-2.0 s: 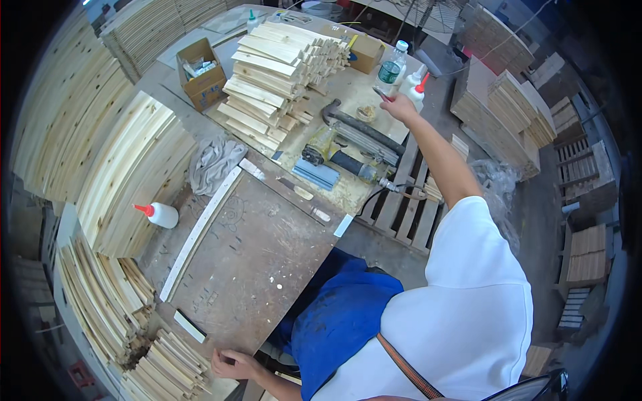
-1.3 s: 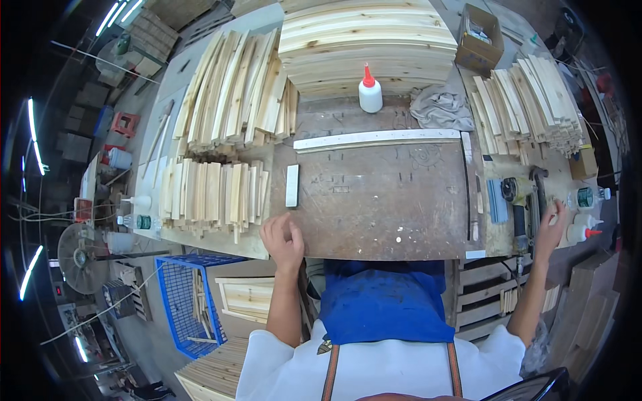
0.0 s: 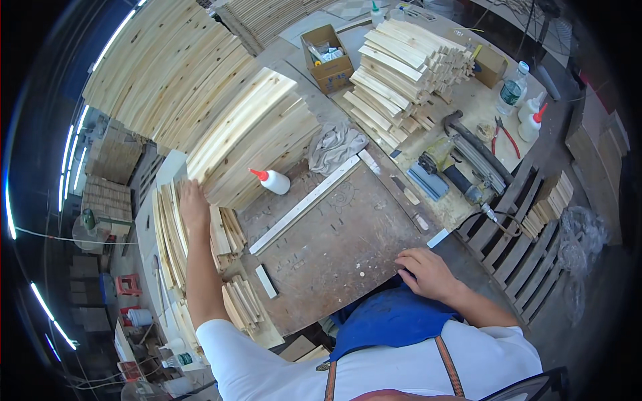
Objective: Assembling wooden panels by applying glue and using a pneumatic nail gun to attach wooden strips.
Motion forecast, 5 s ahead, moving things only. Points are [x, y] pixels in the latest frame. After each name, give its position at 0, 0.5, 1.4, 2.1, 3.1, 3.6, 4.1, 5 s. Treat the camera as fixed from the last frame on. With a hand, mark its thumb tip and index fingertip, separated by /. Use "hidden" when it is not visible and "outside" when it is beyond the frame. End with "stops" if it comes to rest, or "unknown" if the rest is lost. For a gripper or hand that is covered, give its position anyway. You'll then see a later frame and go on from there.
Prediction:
wide knotty wooden panel: [239, 122] [208, 126] [340, 250] [341, 241] [324, 245] stops
white glue bottle with red nozzle: [275, 181] [275, 181] [275, 181] [275, 181] [275, 181] [285, 173] [307, 228] [295, 267]
left hand: [199, 186]/[194, 179] [146, 229]/[141, 223] [309, 315]/[297, 308] [316, 308]/[302, 303] [318, 299]/[300, 297] [329, 296]/[309, 297] [329, 287]/[309, 288] [322, 281]/[298, 282]
right hand: [402, 273]/[400, 263] [378, 269]/[374, 255] [399, 252]/[396, 261] [399, 258]/[394, 247] [342, 200]/[335, 211] [294, 160]/[284, 174] [319, 230]/[320, 210] [313, 265]/[308, 243]

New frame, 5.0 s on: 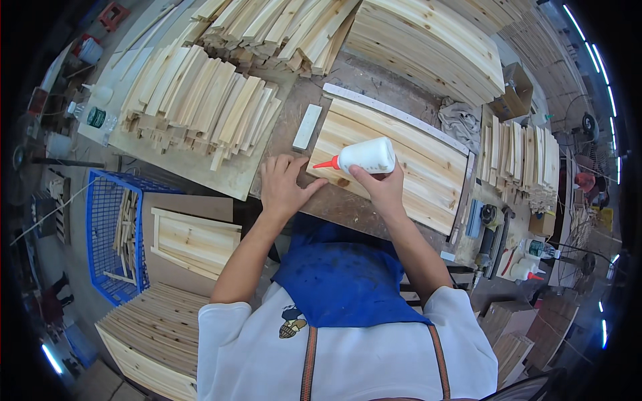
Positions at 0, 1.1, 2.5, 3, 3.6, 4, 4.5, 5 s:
white glue bottle with red nozzle: [363, 157] [359, 160] [378, 113] [385, 101] [435, 129] [457, 147] [479, 169] [487, 184]
right hand: [352, 168]/[366, 148] [349, 171]/[362, 152] [366, 118]/[378, 110] [373, 104]/[383, 98] [418, 128]/[428, 124] [438, 144]/[446, 140] [463, 162]/[470, 161] [473, 175]/[481, 179]

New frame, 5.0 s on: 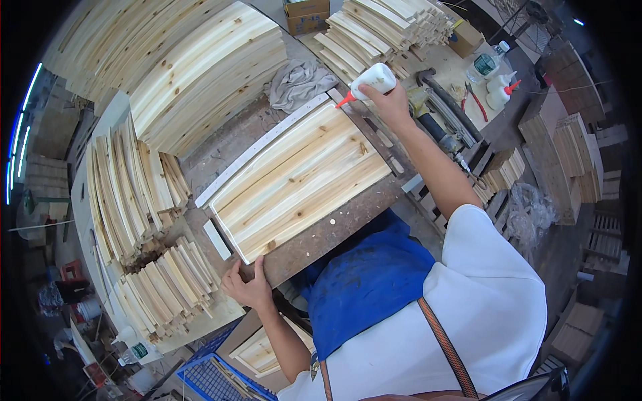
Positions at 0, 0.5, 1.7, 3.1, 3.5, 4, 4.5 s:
white glue bottle with red nozzle: [371, 83] [402, 113] [369, 165] [250, 192] [244, 131] [239, 123] [239, 123]
left hand: [259, 259]/[239, 262] [257, 259]/[237, 262] [252, 260]/[234, 259] [252, 266]/[245, 263] [241, 265]/[232, 262] [177, 202]/[160, 200] [174, 203]/[158, 199]
right hand: [360, 88]/[371, 79] [393, 116]/[398, 106] [362, 174]/[370, 145] [262, 173]/[264, 173] [256, 113]/[246, 127] [269, 120]/[247, 136] [332, 167]/[314, 186]

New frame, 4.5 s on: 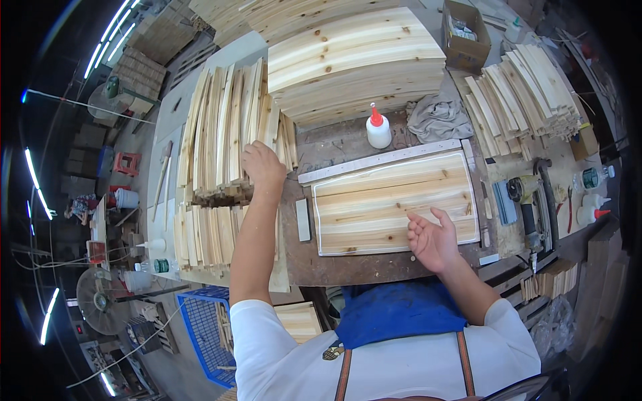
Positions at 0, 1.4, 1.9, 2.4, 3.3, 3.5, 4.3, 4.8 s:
long knotty wooden strip: [268, 122] [402, 239] [410, 254] [403, 264] [390, 263] [394, 261] [380, 228] [380, 171]
long pale wooden strip: hidden [401, 256] [444, 260] [449, 277] [459, 270] [462, 267] [457, 277] [461, 276]
left hand: [272, 162]/[258, 151] [328, 297]/[336, 292] [339, 274]/[335, 259] [340, 271]/[340, 254] [406, 269]/[411, 253] [409, 266]/[414, 250] [385, 237]/[391, 220] [366, 181]/[375, 169]
right hand: [433, 207]/[409, 214] [395, 241]/[388, 233] [444, 241]/[437, 231] [458, 258]/[454, 249] [482, 248]/[478, 240] [485, 248]/[483, 247] [474, 256]/[470, 256] [454, 261]/[451, 260]

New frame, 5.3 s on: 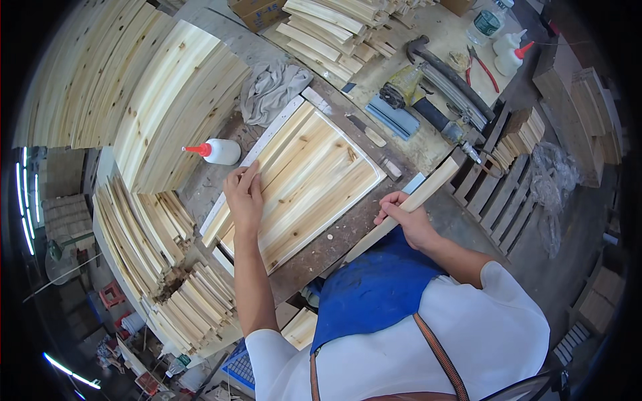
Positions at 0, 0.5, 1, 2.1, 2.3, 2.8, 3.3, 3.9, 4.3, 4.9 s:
long pale wooden strip: [406, 207] [405, 210] [408, 208] [348, 234] [333, 242] [327, 242] [327, 247] stops
left hand: [255, 177]/[256, 164] [259, 173]/[258, 161] [261, 172]/[259, 162] [329, 258]/[322, 243] [320, 260]/[310, 246] [319, 259]/[303, 248] [333, 260]/[325, 256] [351, 238]/[347, 237] [348, 249]/[346, 247] [348, 245]/[346, 244]
right hand: [384, 204]/[382, 203] [385, 205]/[383, 204] [385, 206]/[384, 205] [370, 202]/[362, 210] [361, 211]/[361, 222] outside/[448, 385] [426, 320]/[434, 292] [339, 53]/[342, 39] [337, 61]/[338, 48] [346, 53]/[345, 40]

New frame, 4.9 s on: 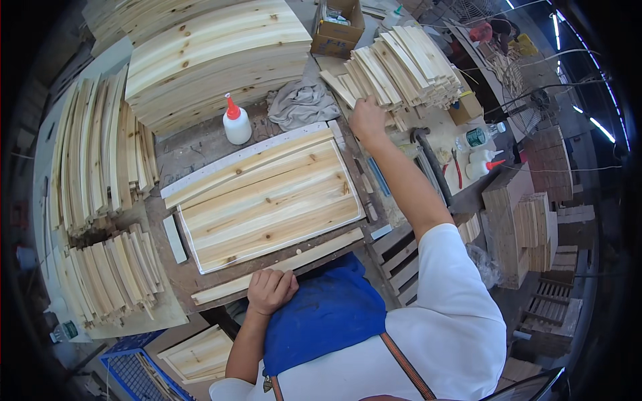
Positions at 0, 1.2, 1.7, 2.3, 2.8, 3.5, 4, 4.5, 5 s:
short wooden strip: [341, 91] [295, 233] [346, 178] [341, 168] [343, 164] [353, 163] [345, 171] stops
short wooden strip: hidden hidden hidden hidden hidden [125, 265] [125, 265] [123, 261] [210, 252]
left hand: [291, 275]/[291, 273] [299, 232]/[302, 227] [297, 256]/[298, 249] [284, 275]/[285, 270] [289, 279]/[287, 271] [265, 261]/[262, 250] [142, 276]/[131, 272] [139, 274]/[132, 271] [215, 274]/[214, 265]
right hand: [357, 113]/[362, 103] [319, 259]/[319, 237] [348, 207]/[351, 188] [348, 188]/[348, 173] [350, 186]/[350, 174] [359, 176]/[358, 169] [323, 230]/[318, 215] [311, 251]/[304, 240] [263, 286]/[257, 278]

